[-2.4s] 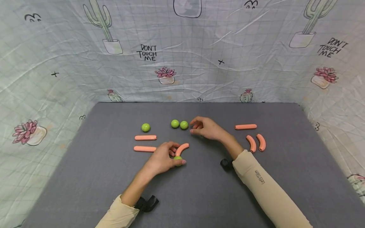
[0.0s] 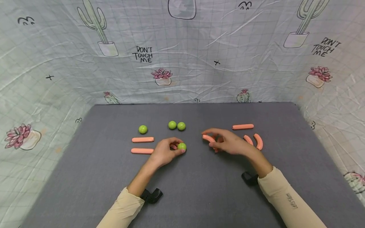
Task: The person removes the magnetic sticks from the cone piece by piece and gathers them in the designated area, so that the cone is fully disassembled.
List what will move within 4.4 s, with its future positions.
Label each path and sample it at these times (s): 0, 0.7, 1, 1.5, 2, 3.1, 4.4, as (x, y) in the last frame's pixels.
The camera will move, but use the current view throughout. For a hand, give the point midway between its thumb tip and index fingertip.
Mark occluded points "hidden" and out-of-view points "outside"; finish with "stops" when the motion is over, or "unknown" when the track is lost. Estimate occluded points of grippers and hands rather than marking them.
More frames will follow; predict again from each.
green magnetic ball: (182, 147) (182, 147) (182, 147) (182, 147) (182, 147) (182, 147) (161, 126)
curved pink magnetic stick: (210, 139) (225, 138) (230, 137) (239, 137) (241, 142) stops
left hand: (183, 148) (183, 147) (183, 148) (183, 148) (183, 148) (182, 147) (161, 125)
right hand: (205, 140) (220, 141) (224, 139) (234, 139) (236, 143) stops

